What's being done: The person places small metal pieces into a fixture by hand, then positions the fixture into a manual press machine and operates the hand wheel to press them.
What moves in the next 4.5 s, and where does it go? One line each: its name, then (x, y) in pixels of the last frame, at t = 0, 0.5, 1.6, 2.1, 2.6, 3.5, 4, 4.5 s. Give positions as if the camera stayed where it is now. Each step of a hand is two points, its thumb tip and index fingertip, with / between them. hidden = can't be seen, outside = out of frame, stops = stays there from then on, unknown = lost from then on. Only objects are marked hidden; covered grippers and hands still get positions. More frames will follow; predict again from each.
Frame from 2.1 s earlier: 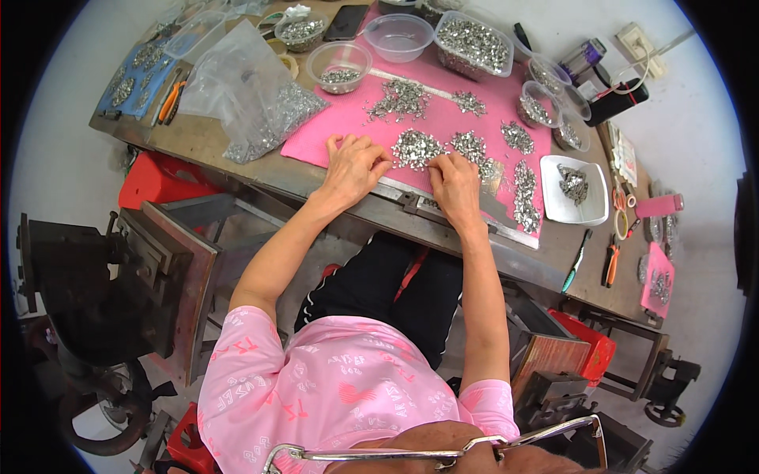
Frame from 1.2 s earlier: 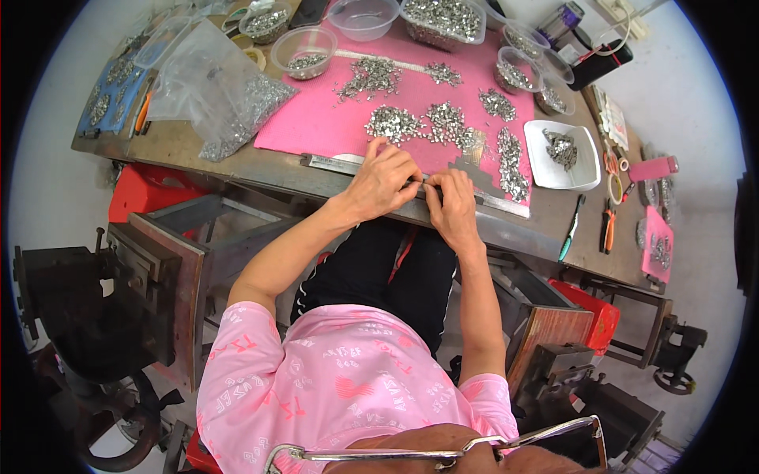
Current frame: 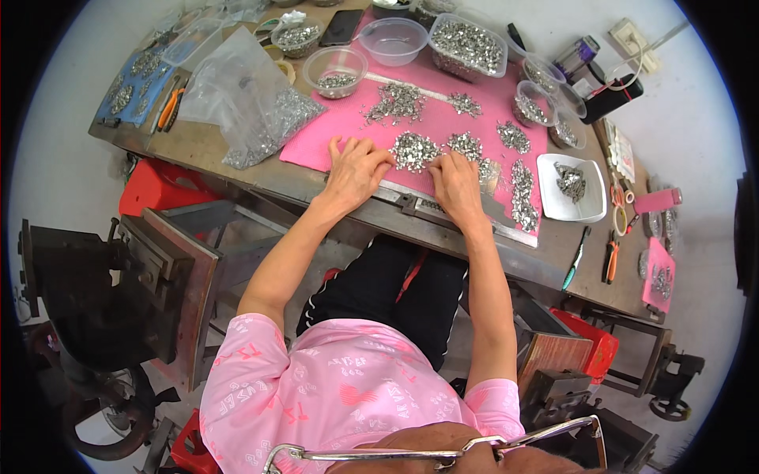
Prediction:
left hand: (387, 164)/(386, 159) (391, 163)/(387, 158) (386, 163)/(385, 159) (387, 161)/(385, 158) (444, 212)/(443, 206) (429, 167)/(429, 162) (421, 167)/(423, 164) (446, 209)/(447, 205)
right hand: (433, 169)/(436, 167) (453, 212)/(457, 210) (448, 176)/(447, 172) (442, 170)/(442, 165) (459, 215)/(464, 211) (478, 217)/(481, 213) stops

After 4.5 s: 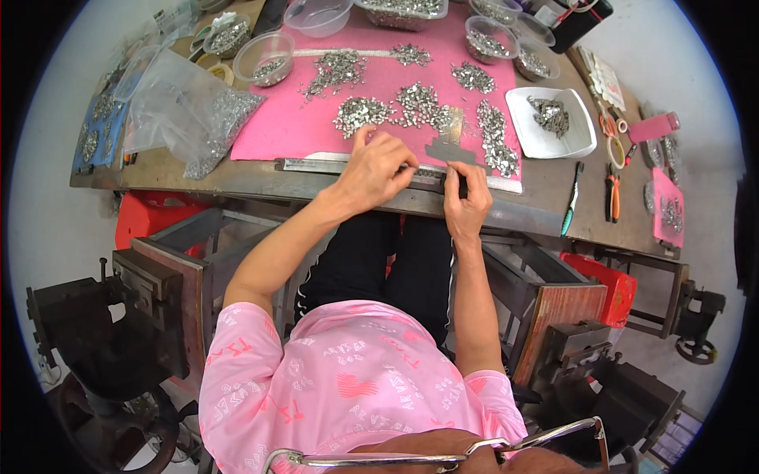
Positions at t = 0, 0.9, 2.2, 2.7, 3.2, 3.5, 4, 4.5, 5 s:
small silver metal piece: hidden hidden hidden (413, 139) (424, 150) (428, 151) (426, 149) hidden hidden
left hand: (409, 169)/(409, 164) (412, 157)/(409, 120) (401, 128)/(400, 121) (405, 136)/(409, 132) (415, 151)/(421, 146) (419, 152)/(425, 146) (411, 145)/(422, 141) (363, 135)/(364, 133) (368, 143)/(368, 139)
right hand: (450, 170)/(451, 165) (449, 167)/(448, 158) (427, 149)/(422, 142) (418, 144)/(417, 139) (430, 152)/(422, 152) (431, 152)/(425, 153) (433, 153)/(427, 153) (592, 238)/(595, 241) (542, 168)/(545, 170)

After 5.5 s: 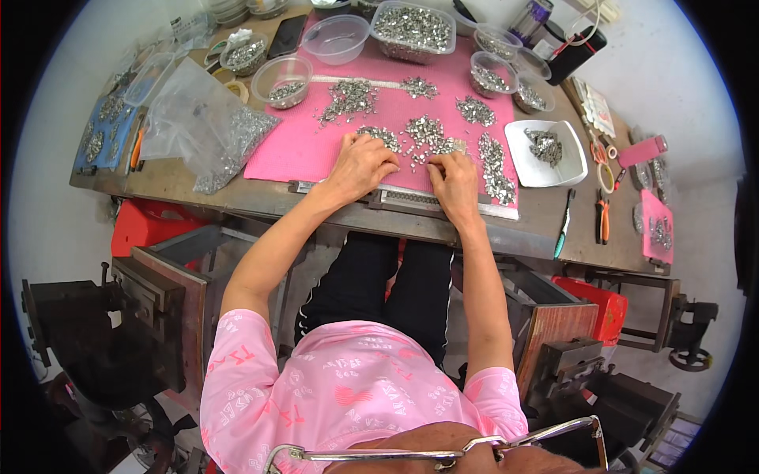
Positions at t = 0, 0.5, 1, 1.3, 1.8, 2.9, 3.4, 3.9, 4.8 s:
left hand: (394, 169)/(392, 164) (397, 171)/(393, 166) (388, 196)/(388, 188) (394, 192)/(393, 182) (396, 190)/(393, 176) (413, 174)/(417, 150) (396, 172)/(398, 166) (405, 169)/(405, 164) (403, 194)/(405, 188)
right hand: (430, 167)/(432, 164) (429, 167)/(432, 164) (404, 196)/(408, 190) (411, 191)/(411, 185) (416, 168)/(419, 166) (433, 188)/(427, 179) (422, 172)/(424, 168) (420, 196)/(422, 194) (415, 166)/(418, 164)

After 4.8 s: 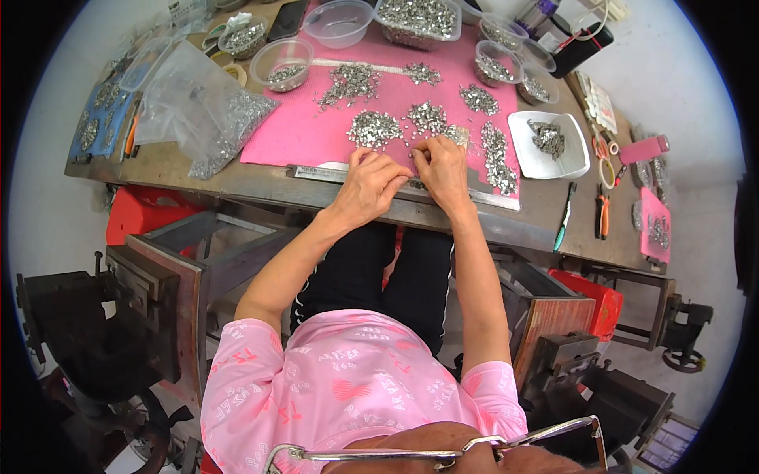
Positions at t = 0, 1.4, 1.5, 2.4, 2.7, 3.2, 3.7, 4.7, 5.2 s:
left hand: (403, 181)/(406, 175) (414, 184)/(412, 178) (415, 187)/(414, 181) (410, 150)/(409, 147) (407, 154)/(404, 152) (408, 162)/(408, 158) (427, 188)/(427, 182) (438, 192)/(431, 174) (424, 172)/(431, 166)
right hand: (416, 153)/(420, 152) (431, 167)/(434, 163) (431, 182)/(434, 177) (432, 158)/(435, 156) (435, 186)/(437, 185) (421, 144)/(422, 141) (440, 188)/(441, 186) (439, 146)/(439, 142) (447, 173)/(448, 172)

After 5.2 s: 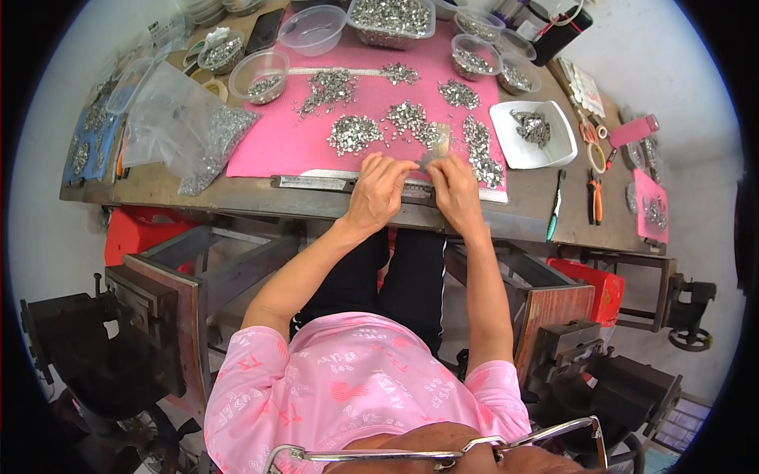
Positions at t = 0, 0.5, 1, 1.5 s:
long steel fixture with sliding bar: (364, 188) (364, 188) (362, 187) (425, 196)
left hand: (406, 172)/(412, 165) (359, 177)/(366, 168) (290, 188)/(282, 171) (413, 203)/(418, 182)
right hand: (429, 170)/(431, 169) (428, 185)/(426, 178) (445, 181)/(447, 173) (457, 195)/(465, 180)

